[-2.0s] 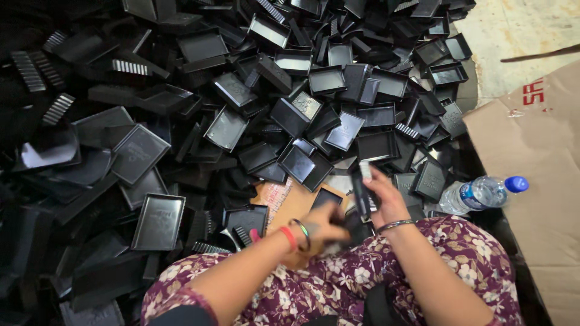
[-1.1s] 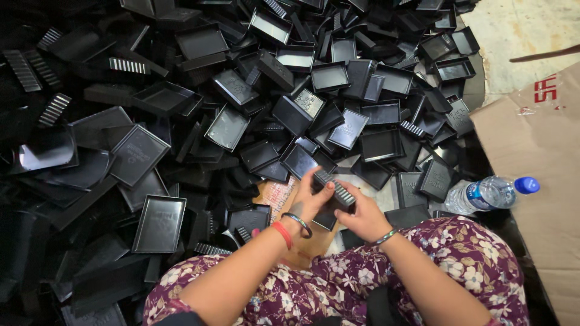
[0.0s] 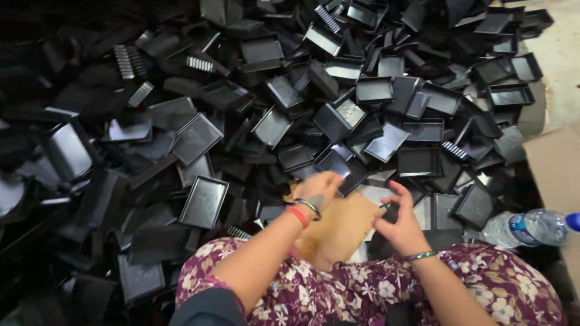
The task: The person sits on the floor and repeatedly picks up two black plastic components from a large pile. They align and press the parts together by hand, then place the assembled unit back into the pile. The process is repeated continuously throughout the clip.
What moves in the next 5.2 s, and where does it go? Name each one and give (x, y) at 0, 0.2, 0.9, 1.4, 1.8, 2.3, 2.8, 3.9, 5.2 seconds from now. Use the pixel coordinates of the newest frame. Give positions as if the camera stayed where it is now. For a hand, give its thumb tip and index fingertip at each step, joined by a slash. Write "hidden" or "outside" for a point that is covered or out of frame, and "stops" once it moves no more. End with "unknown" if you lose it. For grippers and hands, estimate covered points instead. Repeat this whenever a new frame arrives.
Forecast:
black plastic ribbed tray: (390, 214) (398, 223) (393, 208) (387, 206) (369, 197) (371, 195) hidden hidden hidden
black plastic lid: hidden hidden (338, 207) (371, 199) (363, 199) (368, 194) hidden hidden hidden
left hand: (341, 185)/(340, 183) (319, 184)/(318, 168) (333, 213)/(335, 188) (377, 218)/(363, 191) (368, 203)/(350, 187) (355, 178)/(346, 188) (368, 203)/(367, 200) (333, 189)/(317, 159) (346, 189)/(325, 163)
right hand: (373, 219)/(392, 183) (402, 198)/(409, 191) (408, 191)/(390, 195) (392, 196)/(386, 186) (367, 223)/(375, 192) (388, 201)/(389, 203) (395, 207)/(409, 183) (408, 194)/(400, 196) (400, 195)/(391, 188)

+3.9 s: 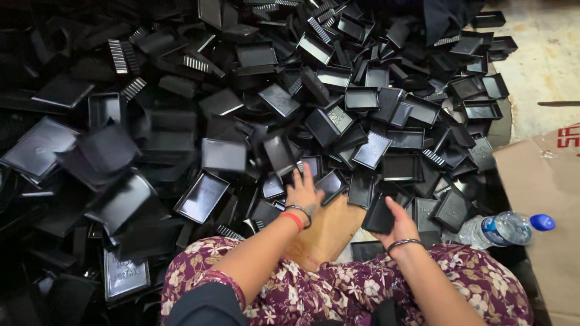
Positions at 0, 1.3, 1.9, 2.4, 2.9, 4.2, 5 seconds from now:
black plastic ribbed tray: (379, 215) (373, 208) (355, 208) (352, 194) (354, 191) hidden hidden
black plastic lid: hidden (329, 205) (343, 209) (347, 201) (352, 190) hidden hidden
black plastic lid: hidden hidden hidden hidden hidden (275, 132) (329, 198)
black plastic ribbed tray: hidden hidden hidden hidden hidden (365, 211) (370, 191)
left hand: (319, 193)/(305, 163) (332, 193)/(312, 168) (350, 200)/(334, 183) (341, 188)/(331, 179) (335, 184)/(332, 177) (260, 135)/(268, 119) (335, 187)/(333, 172)
right hand: (390, 199)/(382, 201) (383, 200)/(375, 193) (348, 230)/(356, 195) (352, 219)/(358, 202) (363, 208)/(364, 201) (375, 202)/(378, 190) (363, 204)/(377, 187)

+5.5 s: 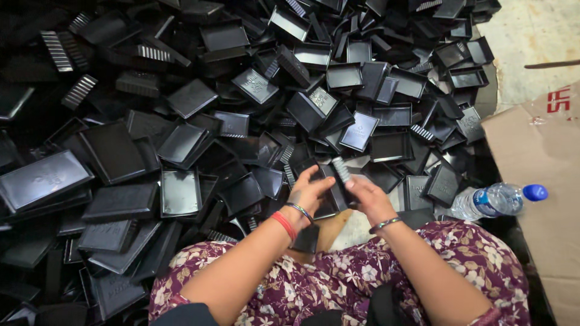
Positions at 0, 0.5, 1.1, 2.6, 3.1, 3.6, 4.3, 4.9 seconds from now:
black plastic lid: hidden hidden hidden hidden (313, 175) (294, 150) (325, 205) (329, 217)
black plastic ribbed tray: hidden hidden hidden hidden hidden (339, 206) (333, 187) (328, 190)
left hand: (333, 181)/(319, 166) (330, 174)/(317, 167) (260, 140)/(255, 127) (298, 162)/(295, 161) (316, 187)/(308, 166) (284, 157)/(274, 128) (330, 209)/(310, 178) (335, 220)/(322, 183)
right hand: (352, 184)/(344, 178) (335, 206)/(339, 185) (561, 160)/(541, 165) (344, 233)/(344, 215) (351, 203)/(352, 179) (343, 223)/(347, 189) (344, 207)/(348, 191) (350, 200)/(342, 190)

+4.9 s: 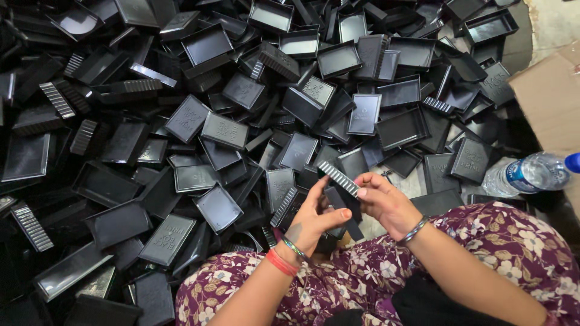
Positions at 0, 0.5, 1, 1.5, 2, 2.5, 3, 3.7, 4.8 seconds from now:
black plastic lid: (343, 211) (330, 196) (338, 196) hidden hidden hidden hidden hidden hidden
black plastic ribbed tray: (341, 181) (336, 186) (341, 194) hidden hidden hidden hidden hidden hidden
black plastic ribbed tray: hidden hidden hidden hidden (347, 191) (341, 181) (360, 201) (353, 164) hidden
black plastic lid: hidden hidden hidden hidden hidden (292, 170) (338, 191) (350, 162) hidden
left hand: (347, 214)/(333, 175) (329, 192)/(309, 171) (327, 169)/(316, 172) (309, 183)/(287, 159) (304, 187)/(288, 168) (300, 179)/(284, 156) (351, 207)/(338, 167) (312, 162)/(312, 165) (304, 166)/(314, 167)
right hand: (364, 189)/(356, 179) (356, 202)/(344, 183) (350, 203)/(346, 193) (395, 174)/(390, 164) (343, 189)/(346, 170) (344, 198)/(355, 170) (357, 194)/(348, 176) (377, 169)/(374, 166) (361, 184)/(351, 170)

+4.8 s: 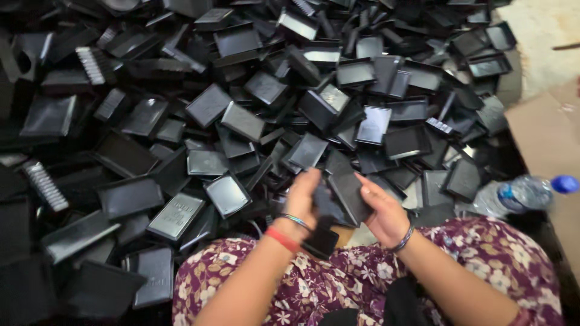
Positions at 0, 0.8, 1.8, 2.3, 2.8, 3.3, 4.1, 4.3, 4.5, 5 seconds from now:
black plastic lid: (326, 201) (340, 202) hidden hidden hidden hidden hidden hidden hidden hidden
black plastic ribbed tray: hidden hidden hidden (371, 183) (382, 177) (382, 178) (370, 186) (367, 187) (359, 188) (406, 150)
black plastic lid: hidden hidden hidden hidden hidden (321, 173) (355, 190) (358, 192) (354, 191) (403, 150)
left hand: (309, 168)/(318, 170) (344, 199)/(335, 170) (319, 178)/(311, 167) (318, 174)/(318, 166) (326, 172)/(319, 163) (324, 184)/(313, 179) (362, 204)/(345, 158) (368, 211)/(351, 157) (364, 204)/(350, 166) (331, 170)/(316, 161)
right hand: (362, 191)/(352, 177) (356, 207)/(351, 183) (337, 206)/(349, 170) (366, 192)/(374, 169) (388, 175)/(373, 163) (401, 165)/(378, 164) (380, 197)/(369, 175) (373, 200)/(365, 177) (366, 209)/(360, 176) (440, 165)/(440, 150)

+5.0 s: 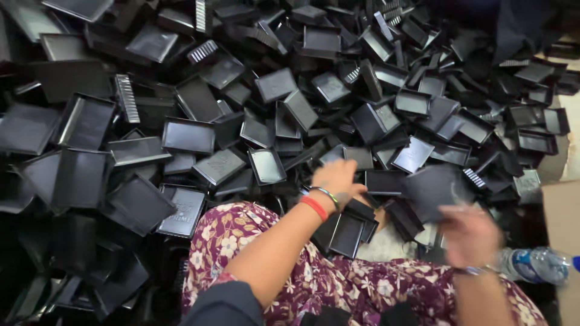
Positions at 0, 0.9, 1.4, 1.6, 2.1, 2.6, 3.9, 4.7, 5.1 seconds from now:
black plastic ribbed tray: hidden (385, 201) (385, 205) (376, 199) (386, 219) (393, 204) hidden hidden hidden
black plastic lid: hidden (427, 215) (415, 210) (403, 218) (388, 224) (389, 209) hidden hidden hidden
black plastic ribbed tray: hidden hidden hidden hidden hidden hidden (412, 210) (404, 205) (395, 209)
left hand: (358, 185)/(347, 172) (377, 199)/(374, 203) (362, 186)/(371, 185) (367, 191)/(368, 185) (375, 224)/(384, 182) (378, 207)/(375, 188) (318, 168)/(318, 163) (386, 214)/(376, 184) (385, 208)/(367, 181)
right hand: (464, 217)/(467, 203) (423, 220)/(421, 203) (406, 233)/(421, 199) (410, 239)/(409, 207) (398, 232)/(391, 210) (397, 222)/(404, 208) (415, 218)/(403, 212) (409, 220)/(405, 204) (399, 223)/(397, 205)

